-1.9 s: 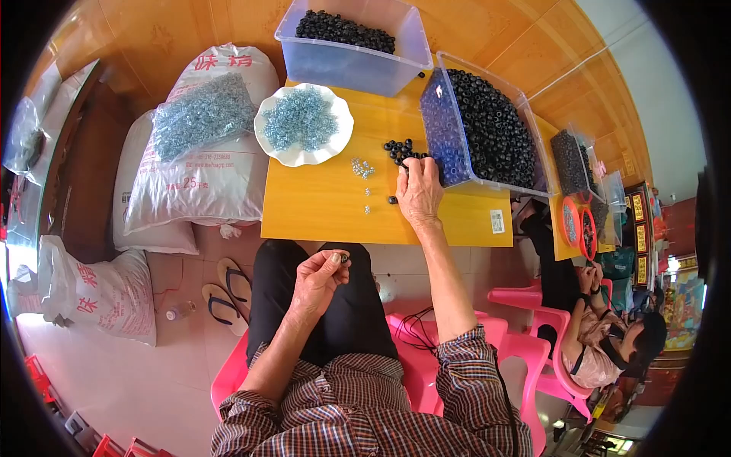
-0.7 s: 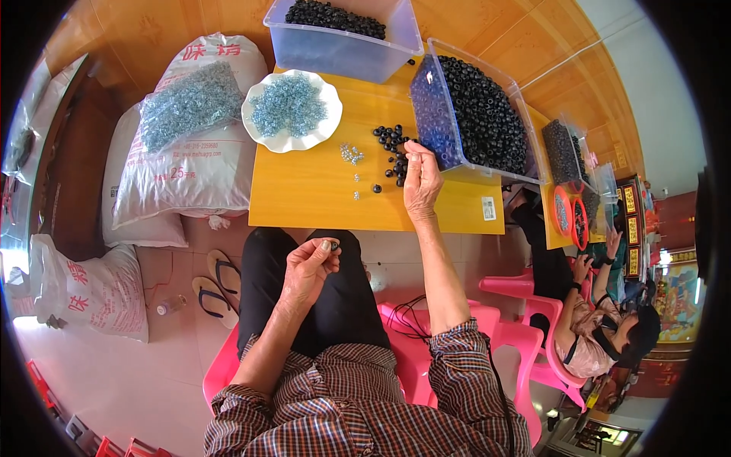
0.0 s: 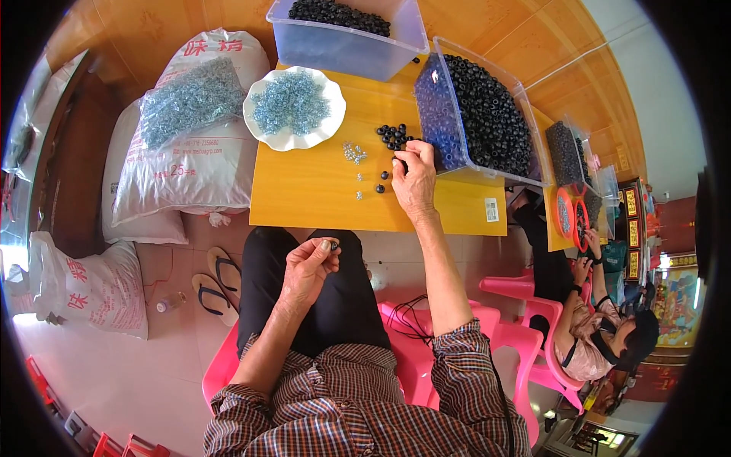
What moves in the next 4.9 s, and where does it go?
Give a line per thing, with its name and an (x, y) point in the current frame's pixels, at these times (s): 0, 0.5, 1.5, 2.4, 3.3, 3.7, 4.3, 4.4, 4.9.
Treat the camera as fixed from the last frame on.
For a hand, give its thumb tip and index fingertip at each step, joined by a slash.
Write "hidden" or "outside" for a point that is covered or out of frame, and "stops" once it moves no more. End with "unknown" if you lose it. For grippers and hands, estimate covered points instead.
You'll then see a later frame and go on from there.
black round cord-lock shell: (333, 243) (334, 244) (331, 260) (328, 265) stops
small black plunger: hidden (404, 177) (353, 260) (352, 267) (347, 274) stops
left hand: (324, 243)/(334, 242) (325, 244)/(335, 243) (319, 257)/(334, 253) (315, 262)/(329, 258) stops
right hand: (399, 162)/(400, 154) (409, 181)/(409, 175) (359, 267)/(359, 256) (361, 272)/(353, 264) (352, 282)/(352, 271) stops

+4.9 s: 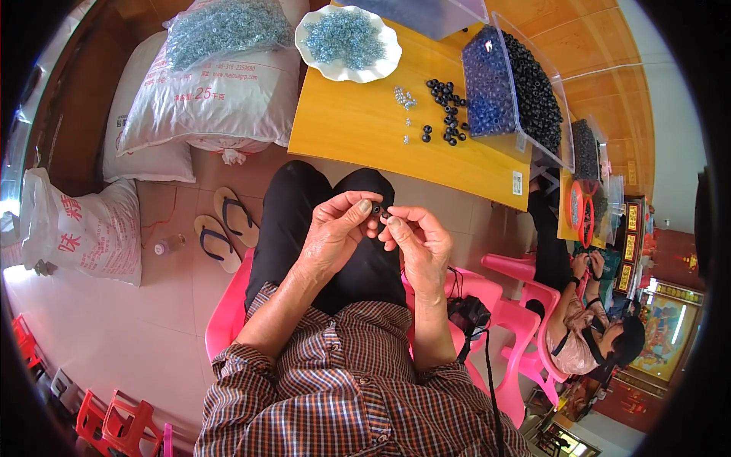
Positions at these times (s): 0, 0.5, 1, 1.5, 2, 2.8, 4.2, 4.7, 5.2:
black round cord-lock shell: (376, 208) (378, 209) (379, 210) (379, 211) (380, 213) (379, 214) (374, 195) (353, 126) (346, 121)
left hand: (363, 202)/(376, 197) (364, 203)/(377, 198) (366, 205)/(378, 199) (369, 207)/(379, 201) (369, 209)/(379, 203) (368, 210)/(377, 207) (366, 197)/(370, 188) (346, 128)/(346, 115) (343, 128)/(344, 107)
right hand: (394, 221)/(391, 211) (390, 220)/(386, 211) (390, 219)/(387, 212) (388, 220)/(387, 213) (387, 219)/(388, 214) (382, 217)/(391, 220) (383, 198)/(382, 200) (411, 180)/(414, 181) (427, 154)/(431, 151)

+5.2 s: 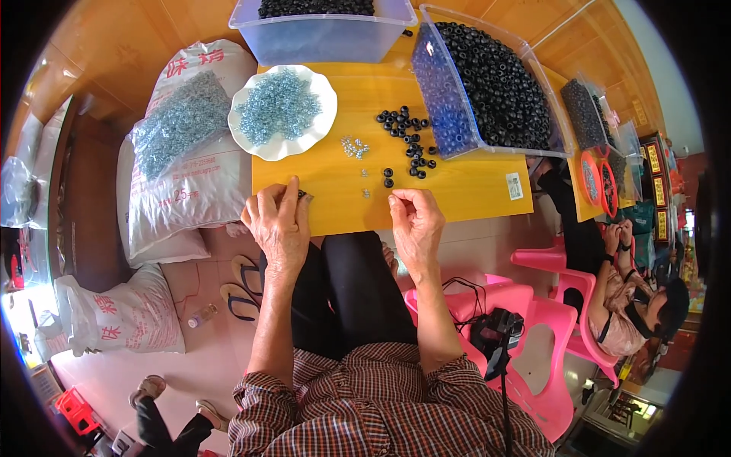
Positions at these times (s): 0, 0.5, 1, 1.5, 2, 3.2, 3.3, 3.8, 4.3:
black round cord-lock shell: (387, 173) (387, 173) (387, 173) (387, 173) (387, 173) hidden hidden (386, 196) (367, 245)
small metal spring: hidden hidden hidden hidden hidden hidden hidden (405, 215) (396, 243)
left hand: (302, 200)/(295, 180) (300, 204)/(289, 187) (298, 204)/(291, 190) (296, 203)/(291, 191) (295, 202)/(291, 191) (369, 175)/(390, 170) (372, 176)/(386, 170) (379, 202)/(385, 184) (355, 256)/(363, 231)
right hand: (396, 198)/(398, 193) (374, 174)/(374, 170) (360, 160)/(367, 161) (338, 164)/(342, 160) (314, 164)/(320, 165) (409, 219)/(408, 208) (408, 219)/(407, 209) (408, 220)/(408, 213) (403, 246)/(403, 237)

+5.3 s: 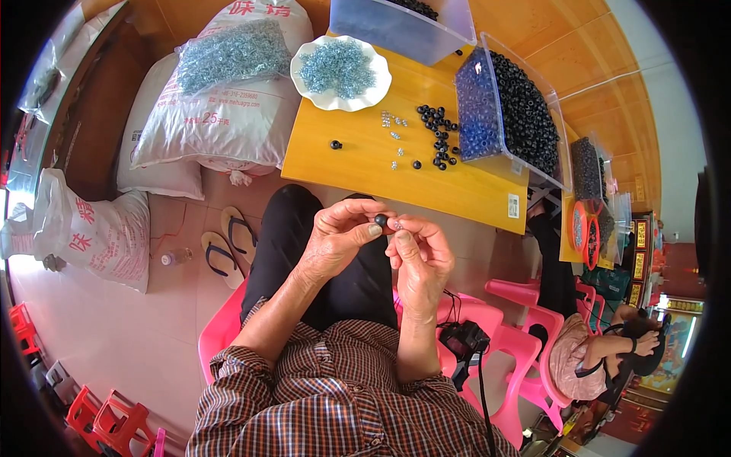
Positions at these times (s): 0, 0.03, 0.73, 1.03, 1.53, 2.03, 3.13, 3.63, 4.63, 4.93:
left hand: (375, 229)/(379, 208) (375, 229)/(378, 208) (372, 223)/(387, 221) (371, 217)/(384, 226) (376, 226)/(394, 215) (377, 230)/(388, 217) (369, 230)/(376, 213) unknown
right hand: (403, 234)/(403, 222) (402, 235)/(403, 222) (399, 232)/(399, 221) (401, 227)/(404, 218) (398, 226)/(401, 220) (398, 228)/(401, 220) (386, 232)/(390, 227) (386, 231)/(390, 228) (386, 230)/(386, 223) (385, 230)/(385, 222)

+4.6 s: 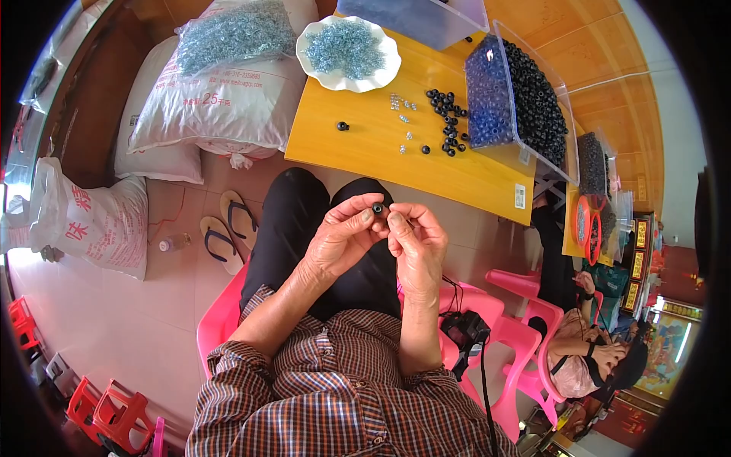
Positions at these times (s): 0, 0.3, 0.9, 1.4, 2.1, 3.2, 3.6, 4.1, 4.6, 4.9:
black round cord-lock shell: (378, 209) (377, 208) (367, 208) (370, 203) (368, 195) (369, 206) (371, 212) (370, 211) (373, 215) (375, 218)
small black plunger: hidden hidden hidden hidden hidden (425, 183) (396, 210) (381, 217) stops
left hand: (364, 215)/(376, 196) (364, 214)/(375, 198) (360, 211)/(367, 202) (363, 204)/(368, 198) (361, 195)/(366, 190) (359, 206)/(370, 193) (358, 212)/(369, 199) (355, 211)/(368, 198) (360, 218)/(370, 203) (362, 221)/(371, 207)
right hand: (395, 216)/(395, 208) (393, 215)/(394, 208) (378, 211)/(379, 206) (451, 158)/(460, 147) (453, 143)/(456, 135) (429, 183)/(427, 177) (404, 214)/(400, 201) (388, 221)/(387, 214) stops

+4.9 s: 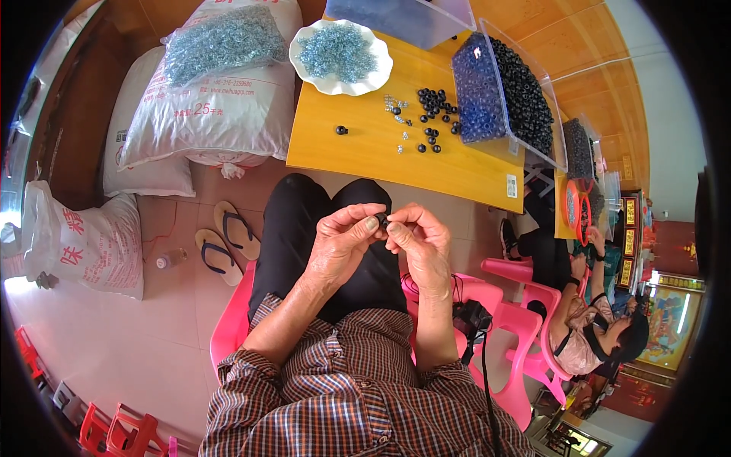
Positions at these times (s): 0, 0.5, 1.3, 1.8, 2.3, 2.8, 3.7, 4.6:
black round cord-lock shell: (380, 218) (382, 220) (380, 223) (383, 229) (383, 229) (386, 227) (373, 205) (343, 141)
left hand: (368, 222)/(375, 208) (370, 224)/(376, 209) (369, 223)/(379, 212) (372, 232)/(382, 220) (376, 233)/(384, 221) (373, 224)/(384, 216) (361, 212)/(364, 201) (338, 152)/(334, 139)
right hand: (391, 225)/(392, 219) (390, 226)/(392, 221) (391, 223)/(393, 227) (395, 230)/(396, 236) (390, 226)/(396, 235) (401, 226)/(397, 232) (379, 213)/(374, 209) (410, 185)/(410, 182)

